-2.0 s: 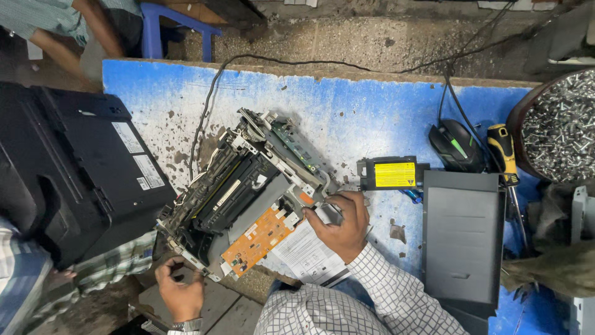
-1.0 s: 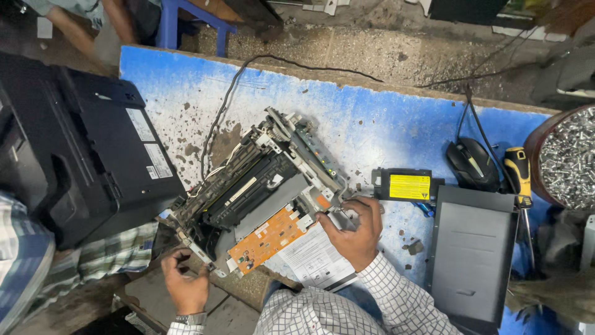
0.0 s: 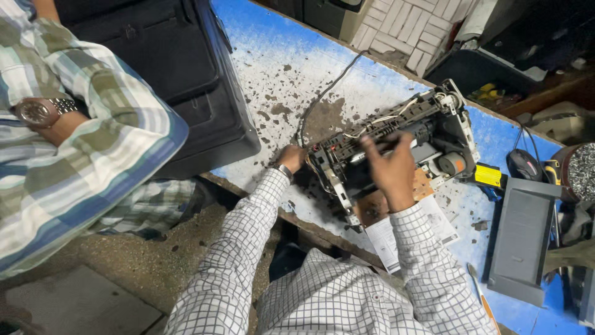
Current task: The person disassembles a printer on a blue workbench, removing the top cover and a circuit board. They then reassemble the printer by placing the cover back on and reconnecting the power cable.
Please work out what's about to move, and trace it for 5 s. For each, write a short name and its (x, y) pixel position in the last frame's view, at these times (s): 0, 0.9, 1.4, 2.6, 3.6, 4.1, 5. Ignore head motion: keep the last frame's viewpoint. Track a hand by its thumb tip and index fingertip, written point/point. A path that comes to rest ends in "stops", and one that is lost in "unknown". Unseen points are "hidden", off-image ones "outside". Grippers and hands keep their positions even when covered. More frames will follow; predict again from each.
open printer chassis with orange circuit boards: (390, 149) (406, 169) (423, 182) (424, 189) (429, 181) (423, 184) (421, 186)
black power cable: (323, 95) (344, 100) (362, 109) (337, 110) (344, 92) stops
left hand: (309, 152)/(308, 153) (325, 162)/(315, 160) (336, 180)/(327, 171) (295, 166)/(288, 168) (352, 167)/(365, 163) (386, 152)/(402, 156) (393, 160)/(400, 160)
right hand: (365, 140)/(389, 139) (424, 187)/(425, 177) (433, 221)/(439, 214) (428, 219)/(437, 214) (429, 216)/(442, 208) (424, 212)/(438, 203) (419, 211)/(434, 199)

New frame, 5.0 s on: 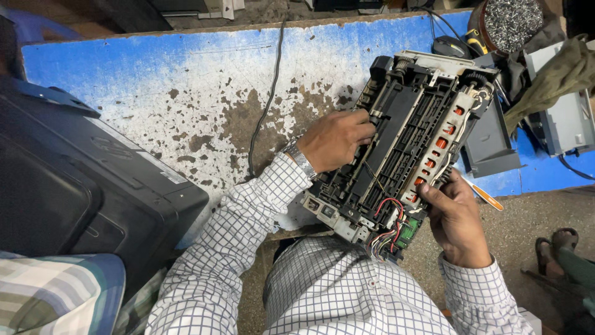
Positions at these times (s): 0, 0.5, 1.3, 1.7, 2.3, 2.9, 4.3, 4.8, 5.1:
open printer chassis with orange circuit boards: (404, 154) (400, 153) (364, 126) (362, 121) (351, 134) stops
black power cable: (271, 98) (271, 98) (270, 107) (248, 107) (246, 116) (260, 128) (336, 167) (289, 145) (268, 120)
left hand: (360, 139)/(367, 136) (353, 135)/(362, 134) (254, 189)/(247, 186) (263, 188)/(256, 183) (274, 181)/(266, 169) (274, 181)/(273, 177) outside (272, 218)/(265, 204) (262, 195)/(270, 200)
right hand: (423, 187)/(424, 161) (422, 185)/(426, 158) (340, 146)/(370, 129) (329, 168)/(357, 134) (372, 234)/(362, 221) (374, 244)/(359, 225) (364, 280)/(365, 234) (364, 296)/(363, 240) (367, 296)/(361, 238)

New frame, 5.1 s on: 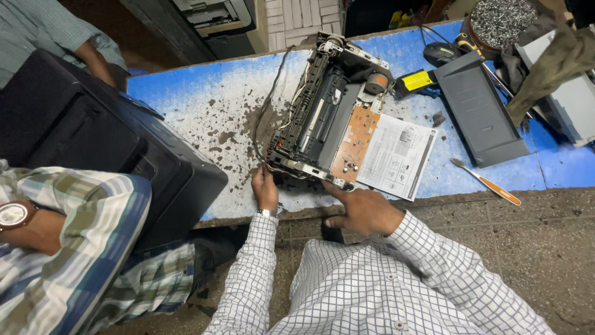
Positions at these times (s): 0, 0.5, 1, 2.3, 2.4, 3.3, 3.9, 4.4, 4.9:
left hand: (265, 165)/(274, 171) (270, 167)/(274, 162) (268, 164)/(274, 162) (331, 197)/(324, 181) (331, 197)/(326, 180) (334, 207)/(319, 191) (339, 209)/(323, 195) (340, 222)/(324, 211) (345, 209)/(331, 199)
right hand: (328, 225)/(328, 181) (324, 214)/(326, 177) (325, 212)/(328, 176) (357, 218)/(338, 180) (361, 217)/(340, 182) (424, 150)/(416, 147) (427, 132)/(420, 130) (425, 123)/(418, 119) (424, 127)/(417, 123)

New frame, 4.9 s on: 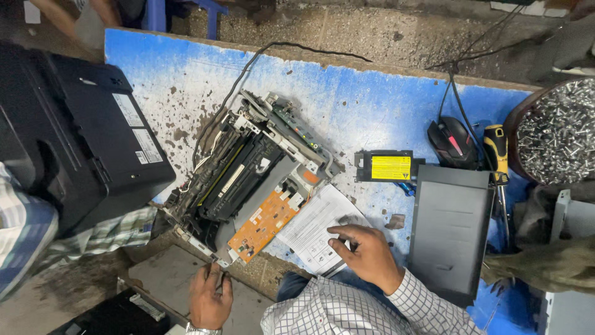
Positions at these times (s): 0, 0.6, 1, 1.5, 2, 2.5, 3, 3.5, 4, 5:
open printer chassis with orange circuit boards: (246, 179) (246, 179) (246, 179) (246, 179) (245, 174) (176, 267) (221, 221) (205, 228) (204, 222) (212, 207)
black power cable: (230, 93) (230, 93) (224, 101) (225, 90) (220, 107) (123, 180) (145, 147) (153, 144) (143, 146) (138, 133)
flat white ribbon cable: hidden hidden hidden hidden hidden (230, 313) (234, 322) (239, 334) (275, 282) (253, 265)
left hand: (228, 276)/(220, 262) (189, 236)/(186, 229) (200, 178)/(207, 176) (194, 170)/(199, 170) (197, 188)/(208, 192) (54, 300)/(93, 265) (94, 246)/(116, 226) (105, 223)/(121, 218) (109, 222)/(124, 215) (117, 204)/(126, 201)
right hand: (332, 242)/(331, 229) (333, 279)/(333, 250) (248, 295)/(251, 273) (234, 275)/(246, 265) (239, 266)/(250, 270) (220, 326)/(231, 325) (268, 291)/(274, 295) (219, 300)/(213, 267) (252, 253)/(255, 240) (249, 262)/(257, 260)

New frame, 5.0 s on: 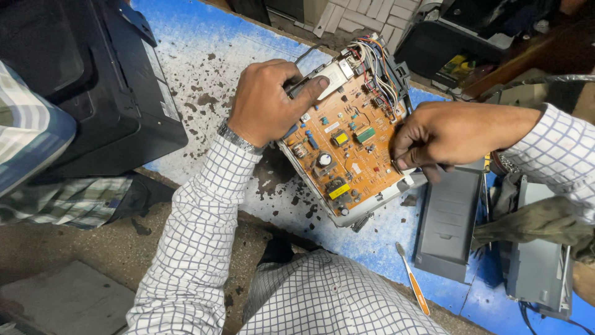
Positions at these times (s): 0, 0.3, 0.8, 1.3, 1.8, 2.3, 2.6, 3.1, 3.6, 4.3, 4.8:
open printer chassis with orange circuit boards: (349, 132) (342, 132) (358, 154) stops
black power cable: (305, 54) (302, 58) (251, 158) stops
flat white ribbon cable: (409, 169) (405, 162) (421, 167) (440, 176) (434, 190) (431, 191) (436, 197) (438, 202) (438, 204) (436, 202) (444, 214)
steel scissors: hidden hidden hidden hidden hidden hidden hidden hidden hidden (553, 239) (524, 269)
left hand: (321, 86)/(298, 97) (315, 77)/(289, 82) (428, 221)/(403, 186) (453, 195)/(445, 168) (443, 200)/(445, 192) (434, 199)/(438, 185) (442, 205)/(440, 198) (443, 213)/(444, 204) (447, 216)/(446, 200) (442, 216)/(443, 195) (446, 221)/(453, 215)
right hand: (406, 166)/(402, 172) (407, 160)/(408, 173) (429, 162)/(415, 171) (442, 170)/(427, 163) (522, 218)/(522, 206) (488, 290)/(507, 283) (466, 273)/(476, 265) (483, 230)/(501, 208) (480, 220)/(486, 211) (576, 235)/(565, 231) (520, 277)/(506, 279)

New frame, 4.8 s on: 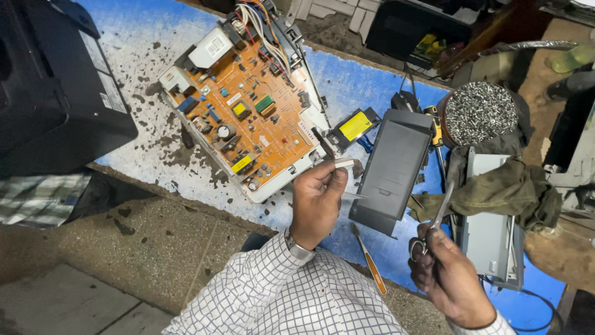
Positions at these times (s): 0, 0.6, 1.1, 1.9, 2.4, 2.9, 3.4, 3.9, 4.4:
flat white ribbon cable: (343, 165) (352, 171) (357, 172) (358, 173) (358, 172) (356, 172) stops
steel scissors: (437, 221) (409, 170) (408, 167) (406, 165) (406, 165) (406, 165) (404, 165) (406, 165) (412, 144)
left hand: (344, 171)/(355, 166) (353, 178)/(358, 172) (358, 180)/(361, 175) (358, 179)/(362, 173) (358, 180)/(360, 174) (356, 179)/(359, 171) (355, 180)/(358, 171) (356, 181)/(358, 172) (351, 181)/(355, 177)
right hand: (433, 231)/(420, 233) (436, 198)/(409, 178) (446, 187)/(419, 174) (444, 186)/(418, 173) (441, 182)/(416, 174) (442, 185)/(416, 172) (440, 182)/(415, 172) (439, 180)/(414, 171) (439, 162)/(420, 156)

